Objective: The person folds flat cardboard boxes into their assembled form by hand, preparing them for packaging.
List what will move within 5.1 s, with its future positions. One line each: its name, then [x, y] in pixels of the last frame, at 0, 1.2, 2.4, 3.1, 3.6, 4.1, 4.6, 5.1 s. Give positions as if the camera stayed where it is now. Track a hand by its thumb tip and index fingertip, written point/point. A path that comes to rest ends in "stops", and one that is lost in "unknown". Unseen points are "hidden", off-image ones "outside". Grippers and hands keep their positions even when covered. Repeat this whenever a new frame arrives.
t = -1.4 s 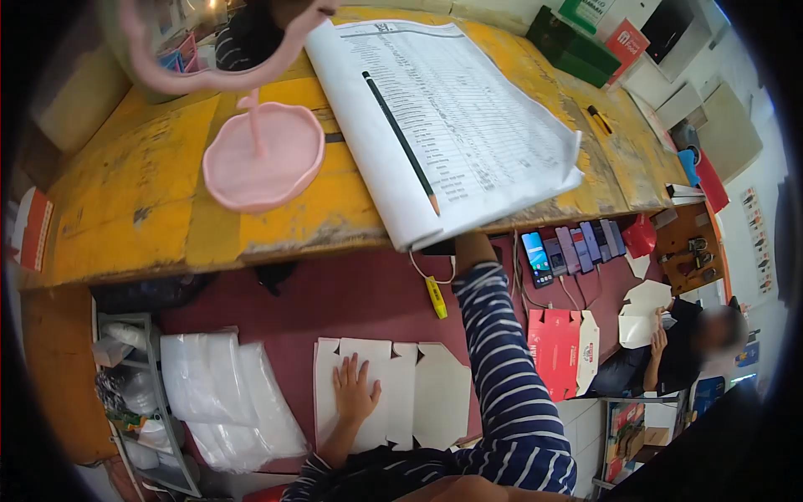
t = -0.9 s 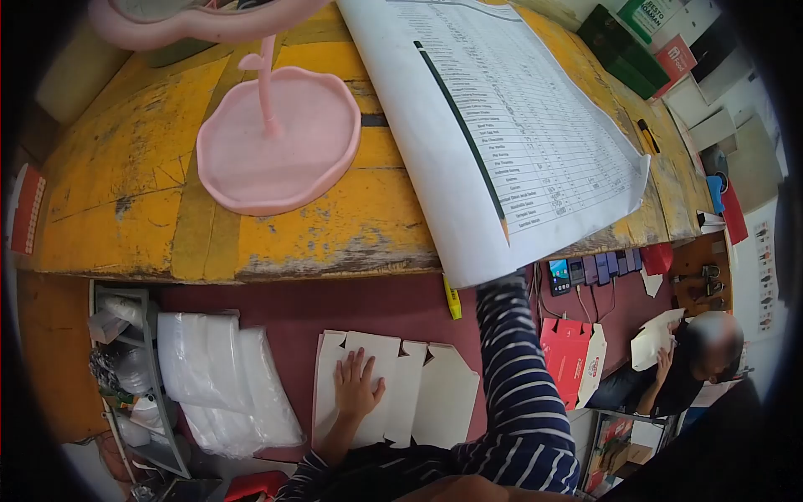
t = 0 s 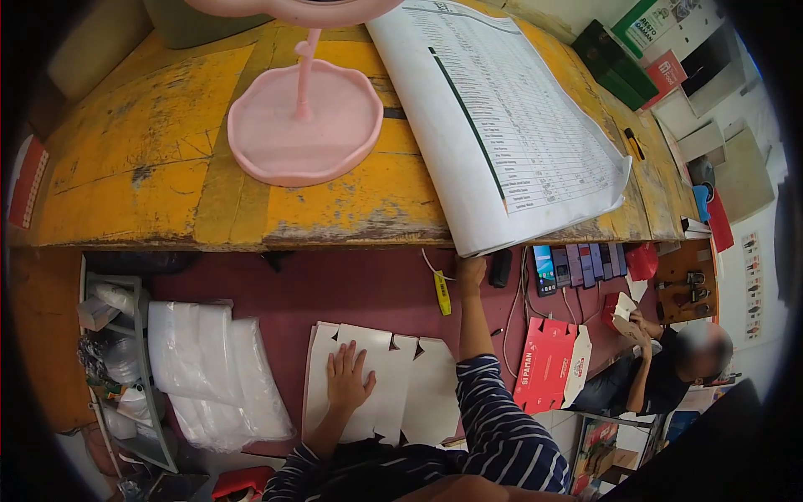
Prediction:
white charging cable: [429, 264] [391, 393] [392, 372] [437, 295] [444, 307] [436, 281] [443, 310] [447, 289]
left hand: [372, 373]/[362, 352] [370, 410]/[379, 404] [331, 433]/[333, 422] [429, 223]/[418, 212] [444, 230]/[443, 218] [393, 350]/[405, 319] [402, 385]/[410, 348] [460, 245]/[471, 223]
right hand: [457, 254]/[468, 255] outside [426, 316]/[419, 308] [445, 267]/[450, 261] [487, 262]/[490, 257] [500, 212]/[493, 215] [489, 243]/[467, 229] [472, 249]/[466, 244]

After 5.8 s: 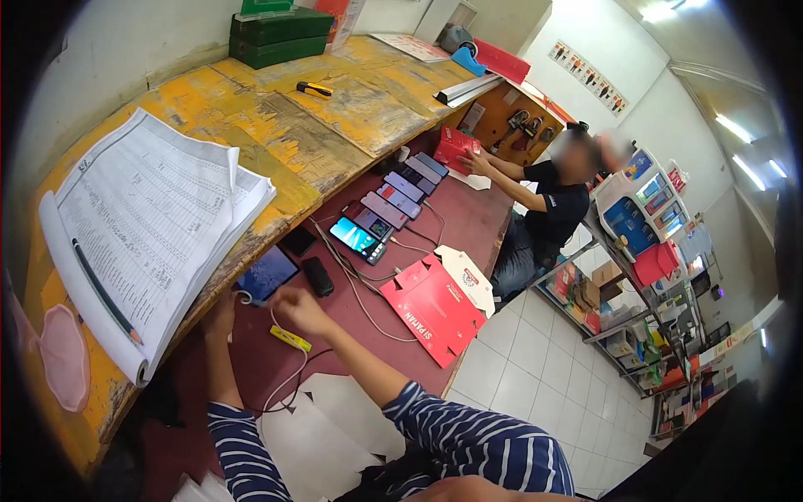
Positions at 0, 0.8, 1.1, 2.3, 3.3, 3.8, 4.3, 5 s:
white charging cable: [299, 364] [340, 344] [313, 378] [282, 389] [289, 394] [228, 472] [275, 499] outside
left hand: [230, 292]/[225, 289] [243, 382]/[233, 360] [189, 370]/[180, 350] [185, 370]/[176, 371] [279, 494]/[274, 492] unknown
right hand: [274, 297]/[274, 303] [372, 360]/[370, 344] [333, 401]/[326, 383] [287, 433]/[272, 417] [302, 430]/[293, 423] [299, 431]/[296, 428] [296, 432]/[290, 426] outside

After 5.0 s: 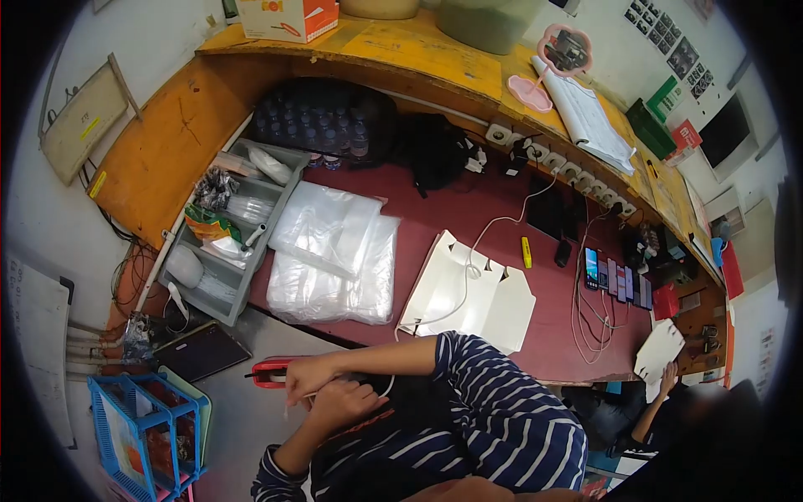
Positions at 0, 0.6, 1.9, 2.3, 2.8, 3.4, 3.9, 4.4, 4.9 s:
white charging cable: [462, 295] [428, 271] [433, 268] [400, 329] [440, 315] [484, 280] [418, 199] [446, 214] [446, 214]
stack of flat cardboard box blanks: [467, 296] [467, 296] [467, 296] [467, 296] [467, 303] [514, 341] [532, 339] [553, 330] [602, 332]
left hand: [383, 402]/[363, 404] [274, 366]/[270, 363] [154, 365]/[163, 363] [183, 365]/[174, 364] [414, 361]/[413, 344] [427, 294]/[427, 281] [343, 214]/[335, 214] [484, 369]/[504, 350] [512, 353]/[517, 344]
right hand: [289, 405]/[297, 405] [239, 331]/[242, 337] [234, 342]/[234, 338] [278, 334]/[271, 325] [506, 326]/[534, 336] [541, 365]/[553, 368] [546, 370]/[558, 373] [547, 373]/[569, 381] [522, 356]/[511, 366]

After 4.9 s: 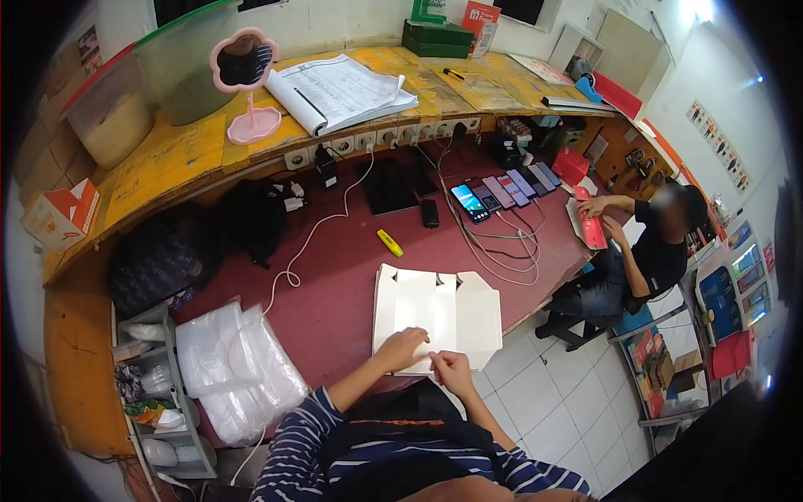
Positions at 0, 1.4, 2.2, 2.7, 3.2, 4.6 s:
red and white cardboard food box: [435, 320] [399, 291] [445, 264] [405, 277] [390, 332] [353, 269]
left hand: [427, 353]/[427, 341] [400, 313]/[398, 303] [323, 292]/[356, 307] [370, 320]/[366, 310] [324, 318]/[341, 310] [357, 314]/[354, 303]
right hand: [432, 355]/[430, 369] [482, 320]/[473, 316] [427, 335]/[435, 320] [411, 338]/[426, 320] [485, 316]/[444, 305] [424, 279]/[417, 267]

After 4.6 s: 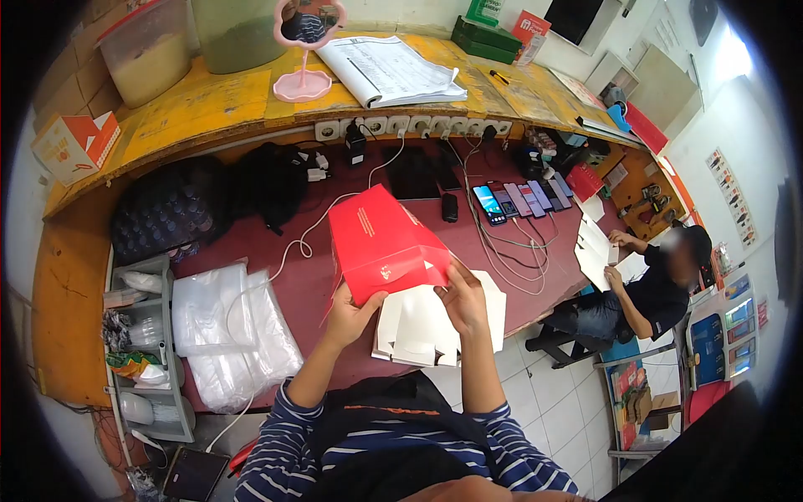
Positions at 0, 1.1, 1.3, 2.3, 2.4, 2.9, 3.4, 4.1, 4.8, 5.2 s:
red and white cardboard food box: [386, 245] [367, 286] [358, 278] [317, 270] stops
red and white cardboard food box: hidden hidden hidden hidden hidden hidden hidden [442, 311] [427, 294] [433, 287]
left hand: [383, 291]/[380, 279] [346, 302]/[357, 308] [370, 323]/[370, 320] [419, 353]/[426, 327] [423, 344]/[423, 329] [380, 229]/[398, 234] [358, 228]/[375, 227] [416, 348]/[422, 336] [420, 316]/[420, 301] [431, 316]/[428, 303]
right hand: [452, 267]/[444, 254] [364, 304]/[366, 293] [334, 302]/[336, 290] [344, 340]/[351, 336] [340, 357]/[342, 351] [386, 342]/[391, 330] [381, 361]/[380, 351] [399, 370]/[406, 370] [506, 321]/[481, 311] [469, 316]/[479, 309]

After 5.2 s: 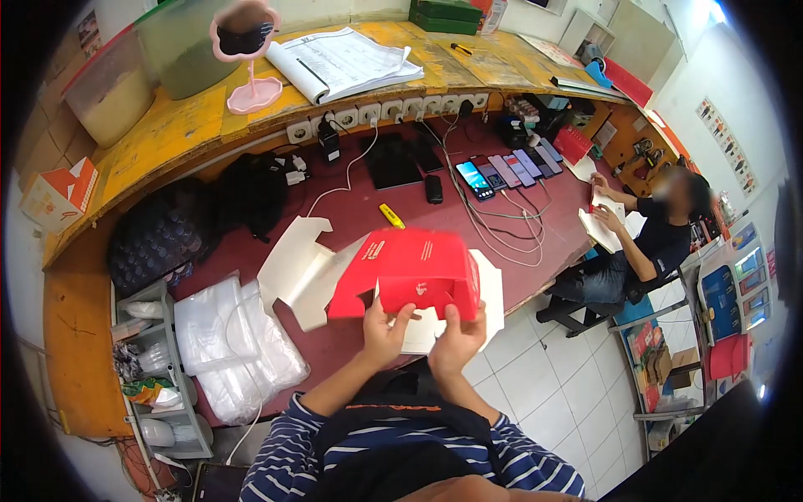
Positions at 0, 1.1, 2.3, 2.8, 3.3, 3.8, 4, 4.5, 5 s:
red and white cardboard food box: [408, 276] [392, 255] [410, 287] [386, 261] [400, 270] [380, 279] [398, 296] [300, 271] [302, 279]
left hand: [410, 306]/[406, 292] [379, 314]/[371, 321] [385, 321]/[394, 302] [378, 305]/[367, 283] [353, 291]/[371, 275] [381, 313]/[378, 325] [369, 326]/[347, 307] [307, 328]/[303, 319] [306, 335]/[305, 331]
right hand: [449, 301]/[459, 293] [423, 317]/[434, 290] [432, 302]/[440, 287] [454, 293]/[454, 286] [421, 292]/[431, 282] [395, 300]/[403, 282] [376, 311]/[378, 295] [300, 322]/[310, 317] [308, 323]/[313, 321]

